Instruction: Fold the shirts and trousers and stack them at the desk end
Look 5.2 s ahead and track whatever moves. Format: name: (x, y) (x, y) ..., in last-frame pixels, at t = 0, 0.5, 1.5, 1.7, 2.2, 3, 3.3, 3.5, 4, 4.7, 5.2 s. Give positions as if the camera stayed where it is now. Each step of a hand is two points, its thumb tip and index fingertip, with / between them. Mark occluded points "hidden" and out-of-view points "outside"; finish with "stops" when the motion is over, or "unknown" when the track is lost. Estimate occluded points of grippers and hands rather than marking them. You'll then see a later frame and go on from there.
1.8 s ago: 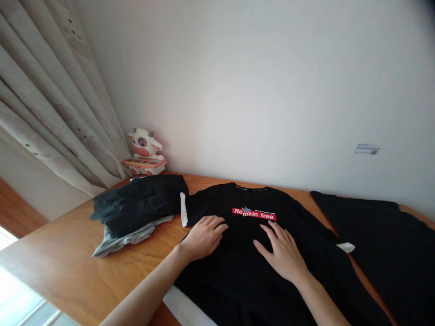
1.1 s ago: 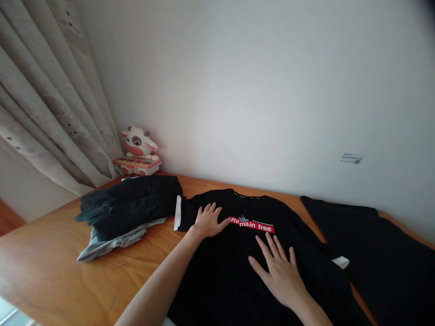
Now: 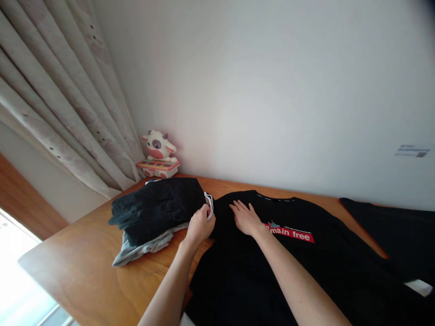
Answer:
black T-shirt with red logo and white trim: (282, 272) (286, 275) (283, 279) (283, 279) (293, 279) (282, 273) (279, 269) (277, 268) (265, 265) (263, 265) (268, 268)
left hand: (211, 214)/(211, 216) (237, 241)/(247, 246) (232, 228)/(235, 222) (234, 241)/(239, 227) (250, 211)/(249, 204) (243, 214)/(237, 201) (250, 217)/(249, 219) (259, 223)/(254, 215) (262, 230)/(258, 217) (264, 234)/(261, 221) (263, 232)/(262, 222)
right hand: (236, 214)/(229, 205) (245, 206)/(243, 208) (260, 221)/(261, 219) (260, 225)/(263, 216) (241, 261)/(246, 258) (265, 264)/(264, 267) (274, 246)/(271, 258) (280, 246)/(278, 257) (376, 246)/(388, 258) (378, 244)/(382, 252) (341, 208)/(337, 202)

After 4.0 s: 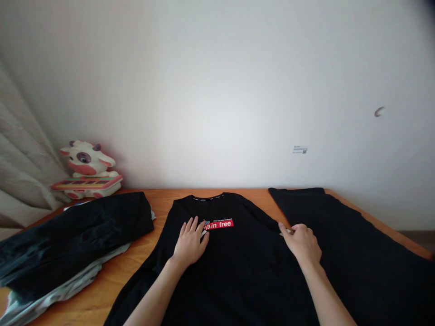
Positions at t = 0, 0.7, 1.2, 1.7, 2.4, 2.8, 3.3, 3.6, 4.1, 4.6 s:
black T-shirt with red logo and white trim: (221, 265) (219, 268) (218, 268) (216, 272) (218, 274) (224, 273) stops
left hand: (207, 233)/(205, 221) (207, 236)/(207, 225) (207, 235)/(208, 225) (206, 235)/(208, 225) (223, 224)/(227, 222) (246, 205)/(242, 199) (245, 194)/(241, 192) (238, 193)/(234, 193) (239, 196)/(238, 196) (244, 202)/(242, 196)
right hand: (283, 222)/(292, 229) (284, 221)/(288, 225) (258, 199)/(258, 195) (264, 256)/(252, 224) (274, 244)/(268, 240) (272, 245)/(268, 242) (273, 244)/(268, 241) (270, 242)/(270, 242) (265, 240)/(259, 239) (276, 246)/(261, 237)

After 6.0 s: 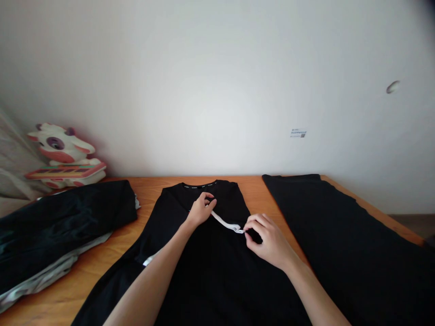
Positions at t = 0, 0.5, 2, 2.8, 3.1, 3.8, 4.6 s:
black T-shirt with red logo and white trim: (203, 263) (201, 264) (200, 265) (206, 259) (207, 260) (207, 257) (198, 271)
left hand: (215, 201)/(213, 198) (217, 208)/(219, 205) (205, 215)/(212, 213) (244, 197)/(237, 188) (235, 194)/(235, 189) (240, 195)/(234, 187) (178, 231)/(180, 216)
right hand: (250, 233)/(245, 233) (242, 243)/(236, 232) (247, 241)/(245, 242) (235, 242)/(231, 234) (238, 235)/(232, 233) (223, 247)/(227, 225) (233, 234)/(228, 225)

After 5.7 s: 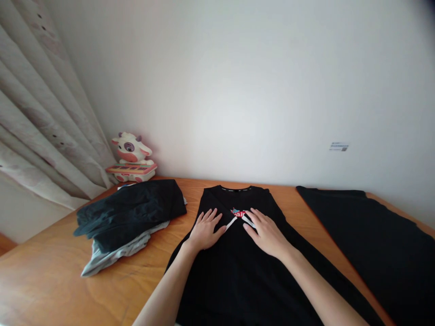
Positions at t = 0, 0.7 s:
left hand: (227, 227)/(223, 215) (221, 213)/(220, 215)

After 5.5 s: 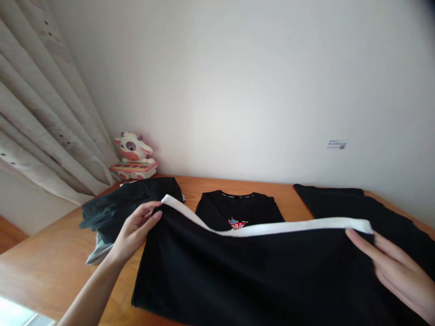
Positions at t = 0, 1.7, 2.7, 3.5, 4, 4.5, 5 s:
black T-shirt with red logo and white trim: (248, 263) (241, 233) (240, 241) (241, 236) (243, 234) (246, 264) (241, 263)
left hand: (163, 213)/(162, 203) (177, 238)/(160, 245) (175, 243)/(173, 249) (169, 238)/(163, 249) (166, 240)/(162, 245) (179, 261)/(178, 257) (237, 224)/(235, 212)

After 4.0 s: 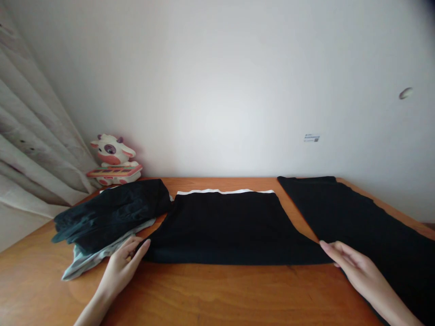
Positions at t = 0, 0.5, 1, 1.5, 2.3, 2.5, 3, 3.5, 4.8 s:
black T-shirt with red logo and white trim: (230, 228) (232, 256) (231, 256) (233, 259) (235, 262) (235, 262) (233, 261) (233, 252) (366, 239)
left hand: (152, 244)/(148, 249) (165, 263)/(165, 258) (225, 219)/(223, 209) (191, 213)/(187, 204) (189, 213)/(188, 207) (189, 213)/(188, 207) (194, 213)/(191, 208) (196, 214)/(195, 212) (311, 146)/(306, 140)
right hand: (320, 245)/(333, 261) (304, 278)/(298, 259) (231, 219)/(235, 207) (261, 211)/(266, 202) (266, 213)/(267, 205) (265, 213)/(268, 206) (264, 212)/(266, 205) (264, 216)/(267, 211) (428, 216)/(427, 221)

